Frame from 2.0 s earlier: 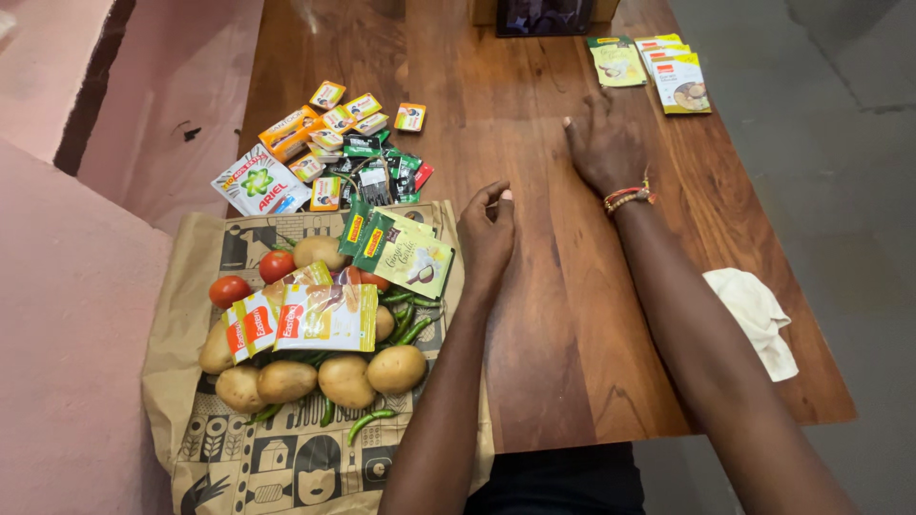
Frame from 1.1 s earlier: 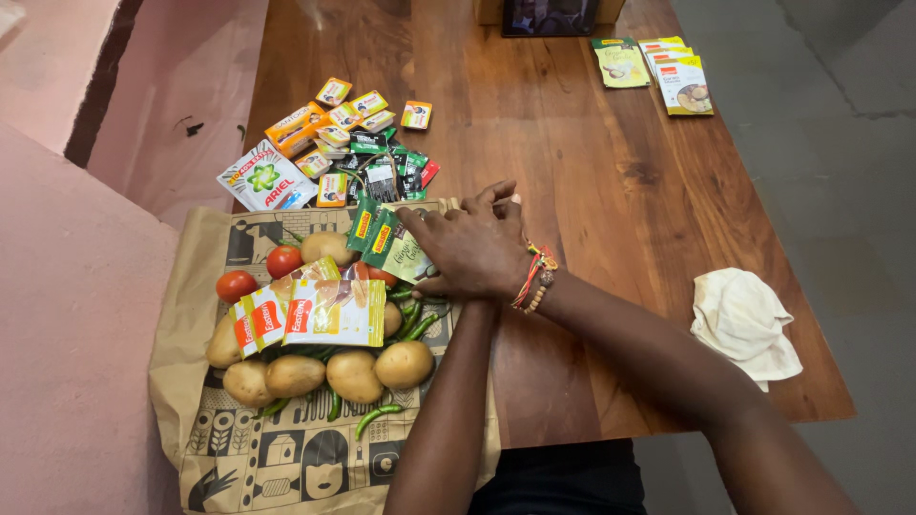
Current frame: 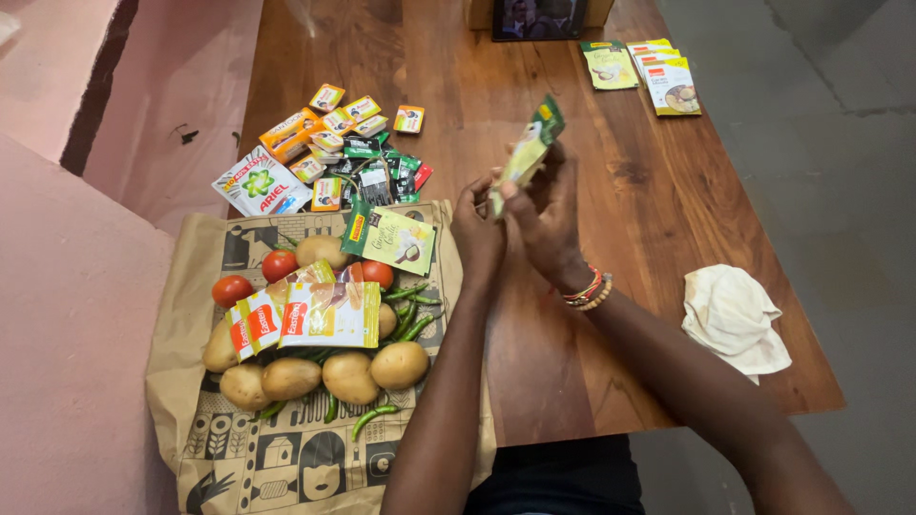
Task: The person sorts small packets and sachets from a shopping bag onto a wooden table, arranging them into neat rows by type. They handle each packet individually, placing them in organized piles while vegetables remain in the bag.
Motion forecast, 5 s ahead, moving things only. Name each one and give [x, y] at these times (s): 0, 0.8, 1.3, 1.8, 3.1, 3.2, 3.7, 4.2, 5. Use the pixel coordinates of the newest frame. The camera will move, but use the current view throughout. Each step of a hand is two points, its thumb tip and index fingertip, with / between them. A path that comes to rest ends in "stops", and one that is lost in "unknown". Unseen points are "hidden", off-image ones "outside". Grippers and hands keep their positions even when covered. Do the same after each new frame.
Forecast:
green ginger garlic paste sachet: [527, 154] [508, 171] [504, 172] [514, 171] [618, 63] [616, 56] stops
left hand: [497, 194]/[490, 180] [504, 180]/[504, 175] [482, 179]/[489, 169] [487, 182]/[497, 173] [495, 181]/[498, 173] stops
right hand: [506, 189]/[530, 143] [509, 217]/[529, 173] [501, 220]/[534, 168] [512, 211]/[539, 174] [596, 91]/[625, 65] [598, 89]/[625, 63] [595, 85]/[621, 63] [598, 82]/[621, 68] [595, 82]/[611, 74]

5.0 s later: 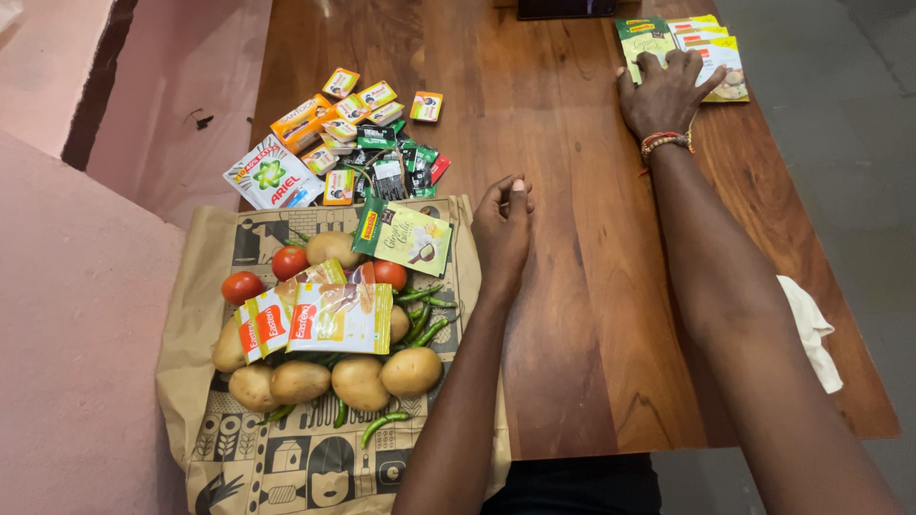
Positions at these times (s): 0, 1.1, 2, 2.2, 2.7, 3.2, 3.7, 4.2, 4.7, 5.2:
green ginger garlic paste sachet: [405, 236] [405, 236] [405, 236] [405, 236] [395, 241] [397, 234] [390, 228] [458, 271] [544, 192] [542, 191]
left hand: [520, 185]/[522, 177] [521, 185]/[522, 176] [521, 185]/[520, 176] [522, 187]/[523, 177] [529, 194]/[522, 184] [525, 196]/[520, 190] [522, 194]/[516, 186] [519, 207]/[514, 182] [511, 184]/[518, 182] [544, 194]/[539, 191]
right hand: [626, 71]/[643, 63] [622, 71]/[642, 61] [596, 77]/[615, 43] [508, 86]/[518, 44] [421, 297]/[393, 220] [421, 281]/[406, 215] [406, 272]/[411, 199] [466, 318]/[483, 247] [530, 244]/[581, 181] [549, 237]/[574, 185]

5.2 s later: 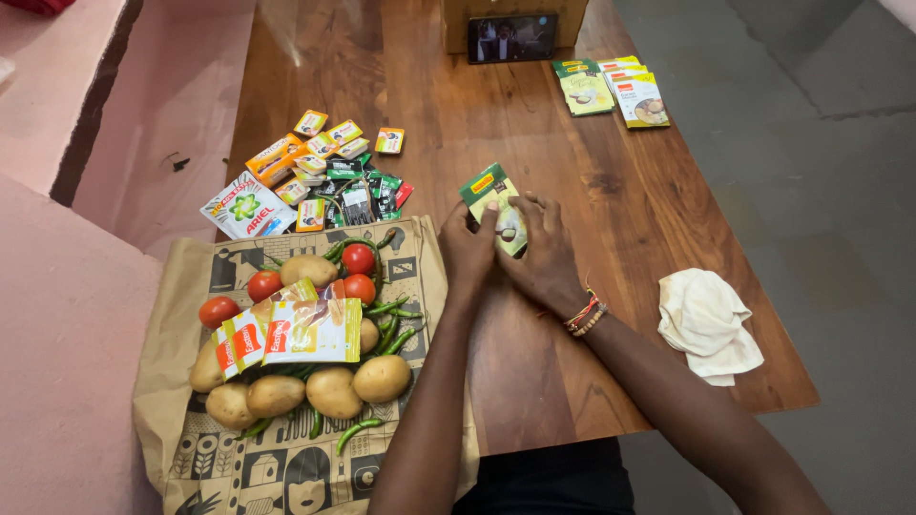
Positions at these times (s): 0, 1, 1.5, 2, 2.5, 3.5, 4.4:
green ginger garlic paste sachet: [495, 206] [490, 205] [490, 206] [492, 205] [491, 202] [497, 197] [534, 156]
left hand: [492, 206]/[489, 204] [487, 202]/[485, 203] [487, 202]/[489, 203] [488, 202]/[486, 204] [482, 200]/[486, 203] [468, 193]/[491, 199] [478, 197]/[485, 193]
right hand: [499, 244]/[516, 196] [493, 250]/[512, 198] [493, 249]/[512, 198] [494, 249]/[512, 198] [494, 249]/[512, 197] [498, 234]/[516, 195] [531, 181]/[540, 161]

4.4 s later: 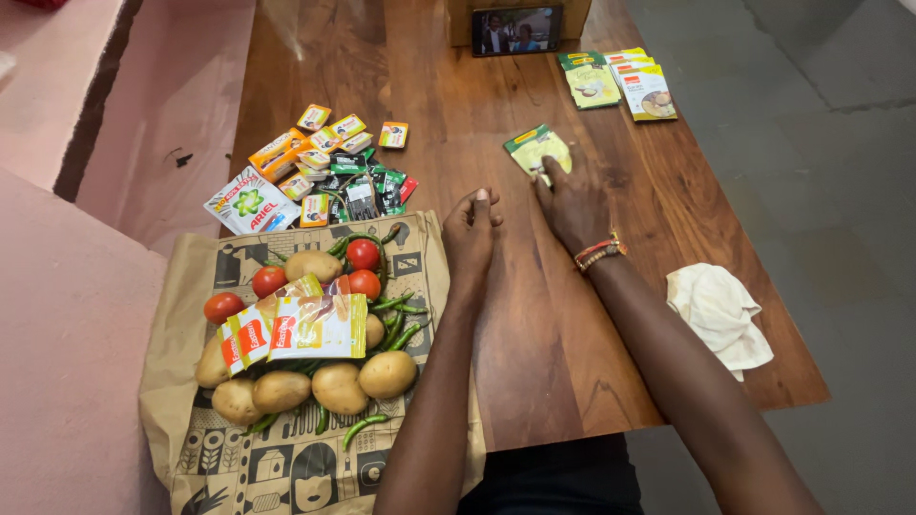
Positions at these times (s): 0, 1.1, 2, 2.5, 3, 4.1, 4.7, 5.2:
green ginger garlic paste sachet: [540, 153] [591, 85] [591, 82] [593, 81] [593, 82] [596, 95] stops
right hand: [537, 178]/[546, 158] [580, 100]/[595, 93] [575, 108]/[588, 99] [577, 107]/[593, 94] [580, 109]/[596, 94] [367, 225]/[362, 177] [338, 364]/[307, 294] [347, 357]/[320, 289]

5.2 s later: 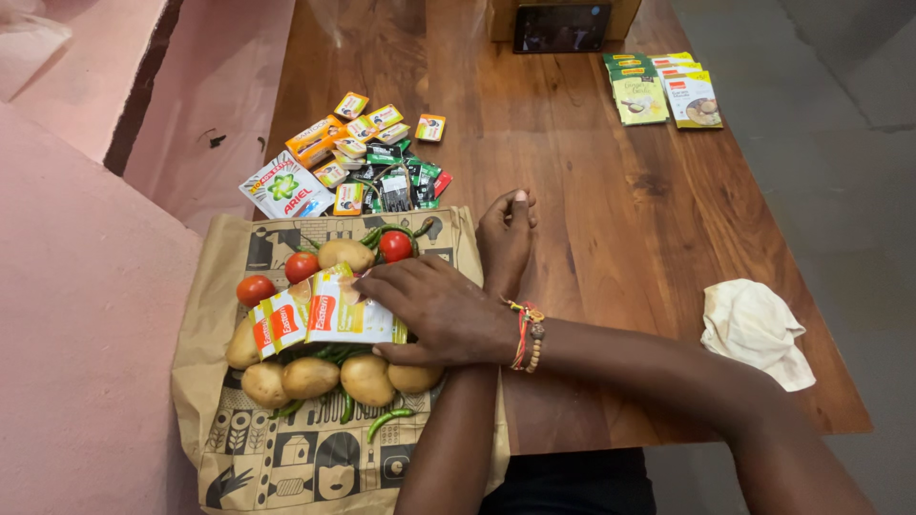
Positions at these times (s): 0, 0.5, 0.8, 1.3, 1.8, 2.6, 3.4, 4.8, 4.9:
yellow and white Eastern spice packet: [351, 312] [462, 192] [589, 144] [669, 157] [709, 160] [721, 152] [730, 164] stops
yellow and white Eastern spice packet: [299, 302] [299, 302] [299, 302] [299, 302] [299, 302] [299, 302] [299, 302] [346, 333] [352, 333]
left hand: [524, 195]/[533, 196] [504, 216]/[515, 193] [519, 198]/[524, 194] [524, 196]/[528, 191] [526, 195]/[531, 191] [525, 195]/[529, 191] [519, 201]/[523, 198] [523, 197]/[528, 192] [524, 197]/[528, 193]
right hand: [382, 352]/[359, 283] [476, 240]/[490, 178] [587, 180]/[611, 141] [660, 183]/[682, 162] [692, 178]/[717, 167] [704, 174]/[727, 158] [541, 210]/[558, 169] [375, 355]/[356, 319] [380, 359]/[363, 317]

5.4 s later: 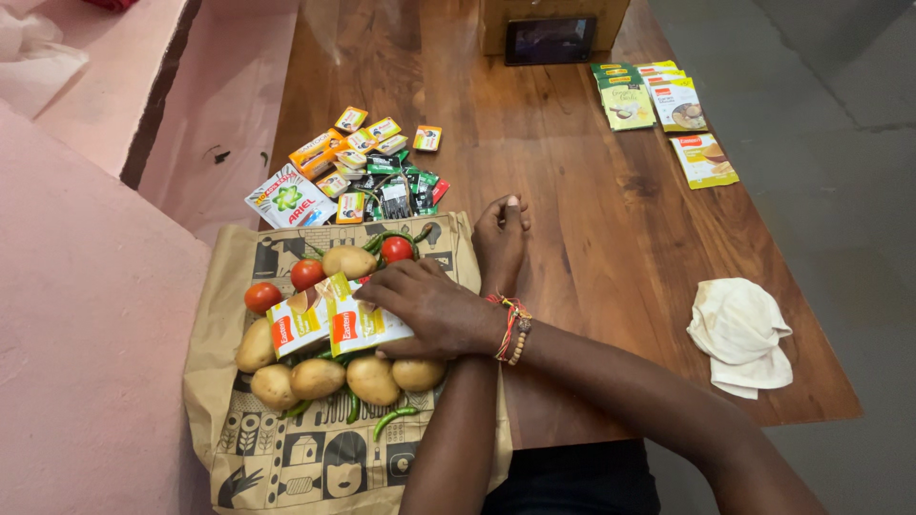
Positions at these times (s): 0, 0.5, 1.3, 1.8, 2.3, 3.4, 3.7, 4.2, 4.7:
yellow and white Eastern spice packet: [369, 323] [363, 309] [555, 200] [546, 209] [549, 206] [719, 164] [714, 166] stops
right hand: [385, 353]/[363, 295] [379, 347]/[366, 288] [546, 222]/[573, 187] [545, 252]/[567, 208] [555, 242]/[572, 202] [706, 190]/[732, 166] [706, 192]/[726, 170] [698, 191]/[714, 172] [690, 188]/[720, 167]

